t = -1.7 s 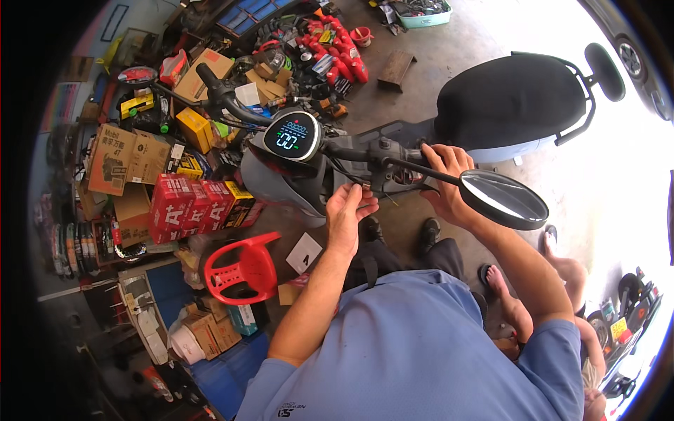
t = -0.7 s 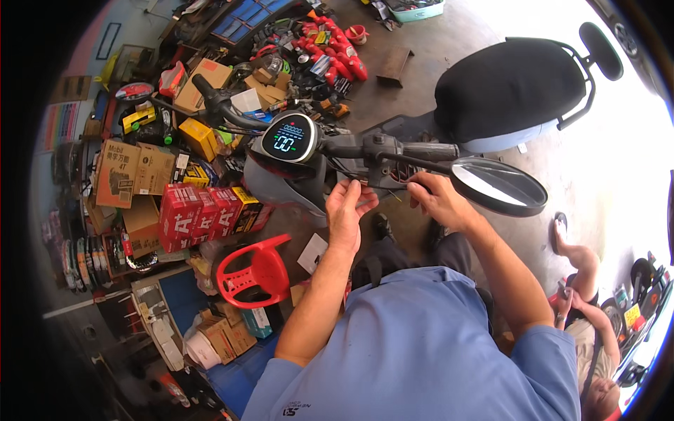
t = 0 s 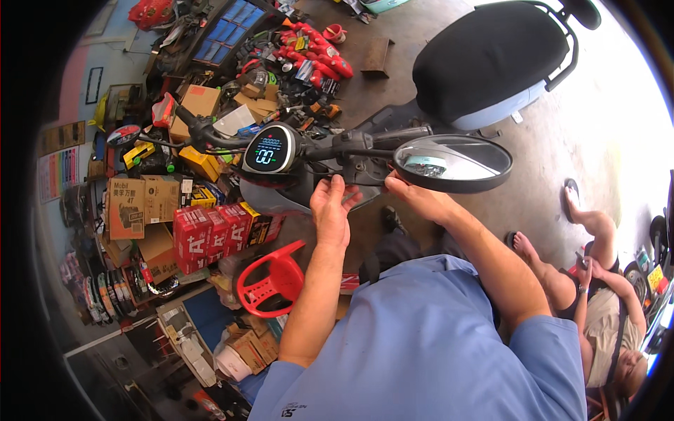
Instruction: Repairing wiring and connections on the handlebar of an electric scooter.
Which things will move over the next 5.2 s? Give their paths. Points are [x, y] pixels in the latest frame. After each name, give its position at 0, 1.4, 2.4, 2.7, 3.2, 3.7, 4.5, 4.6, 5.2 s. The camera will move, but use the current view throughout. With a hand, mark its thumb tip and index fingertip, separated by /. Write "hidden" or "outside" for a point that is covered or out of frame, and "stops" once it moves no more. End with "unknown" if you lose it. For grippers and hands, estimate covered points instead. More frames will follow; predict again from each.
thin black wire: [363, 183] [362, 182] [339, 175] [334, 177] [359, 164] stops
left hand: [338, 177]/[344, 178] [338, 176]/[342, 181] [340, 177]/[344, 180] [339, 177]/[343, 180] [343, 233]/[347, 232] [352, 295]/[354, 294] [382, 307]/[383, 307] stops
right hand: [388, 179]/[387, 188] [392, 177]/[398, 183] [409, 173]/[410, 179] [460, 175]/[457, 177] [451, 206]/[451, 208] [417, 233]/[418, 231] [417, 162]/[419, 163] [418, 158]/[421, 158] [420, 147]/[428, 143]

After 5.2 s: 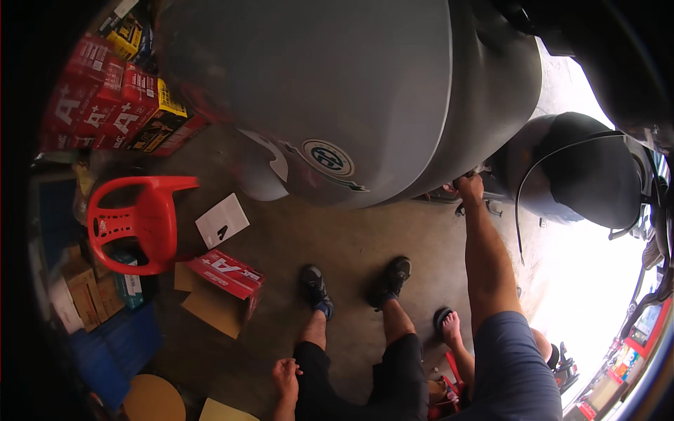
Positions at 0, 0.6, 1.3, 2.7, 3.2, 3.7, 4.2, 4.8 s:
scooter handlebar with round display and mirrors: [616, 68] [616, 68] [616, 68] [616, 68] [616, 68] [616, 68] [430, 55] [437, 43]
left hand: [293, 361]/[294, 362] [292, 359]/[293, 359] [292, 359]/[293, 358] [417, 352]/[417, 346] [570, 319]/[567, 311] [615, 308]/[613, 301] [642, 294]/[628, 299] [642, 293]/[628, 295]
right hand: [458, 178]/[465, 179] [410, 165]/[421, 157] [436, 167]/[442, 159] [662, 271]/[662, 258] [662, 278]/[667, 262] unknown

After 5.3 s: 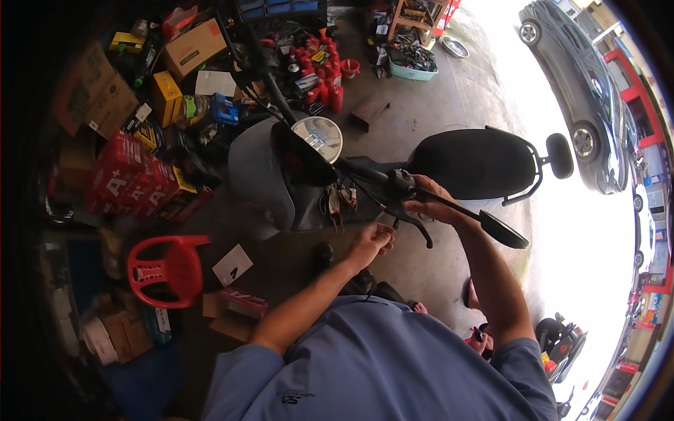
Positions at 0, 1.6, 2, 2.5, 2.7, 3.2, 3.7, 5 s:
thin black wire: [364, 210] [364, 210] [364, 210] [364, 210] [364, 210] [364, 210] [353, 190] [347, 232]
left hand: [389, 235]/[392, 233] [373, 279]/[372, 278] [368, 285]/[366, 283] [369, 281]/[369, 279] [365, 274]/[365, 272] [333, 221]/[332, 217] [336, 199]/[335, 203] [296, 250]/[297, 252]
right hand: [407, 207]/[410, 189] [413, 228]/[430, 186] [419, 211]/[424, 180] [424, 216]/[433, 190] [419, 225]/[427, 194] [434, 256]/[430, 255] [409, 275]/[406, 272] [319, 250]/[316, 246]

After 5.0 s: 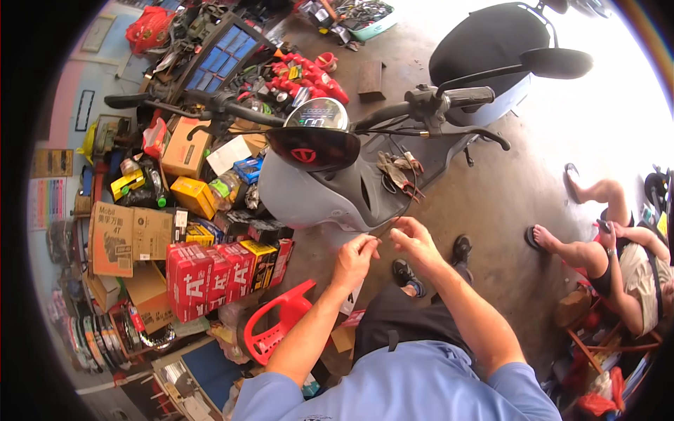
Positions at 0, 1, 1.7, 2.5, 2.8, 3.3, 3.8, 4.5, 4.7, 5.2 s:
scooter handlebar with round display and mirrors: [316, 128] [316, 128] [316, 128] [308, 124] [307, 124] [306, 115] [309, 110] [313, 111] [310, 111] [302, 103]
thin black wire: [409, 189] [446, 148] [442, 139] [438, 142] [428, 136] [412, 120] [404, 113] [404, 117] [406, 116] [406, 107]
left hand: [375, 242]/[378, 244] [337, 184]/[344, 182] [342, 180]/[348, 178] [364, 160]/[357, 147] [365, 158]/[355, 144] [379, 143]/[350, 126] [383, 144]/[357, 126] [375, 145]/[352, 131] [370, 141]/[352, 128] [351, 128]/[344, 121]
right hand: [397, 228]/[393, 226] [409, 152]/[408, 149] [395, 137]/[395, 138] [393, 136]/[396, 139] [386, 132]/[388, 132] [380, 127]/[383, 124] [382, 119]/[380, 116] [378, 119]/[377, 114] stops

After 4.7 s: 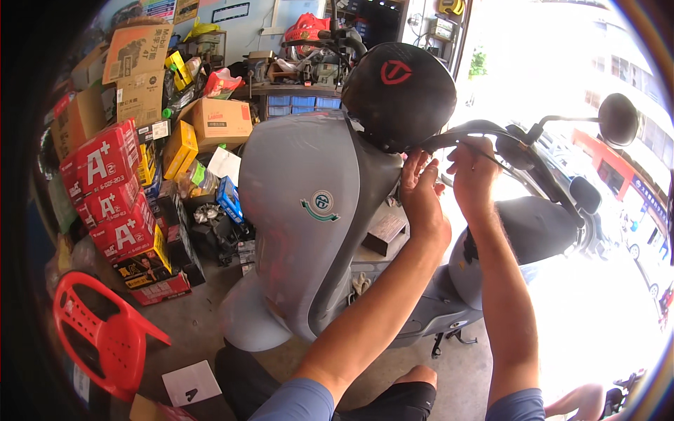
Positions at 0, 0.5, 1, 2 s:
thin black wire: [491, 159] [490, 158] [487, 159] [457, 155]
left hand: [434, 167]/[422, 147] [419, 149]/[415, 143] stops

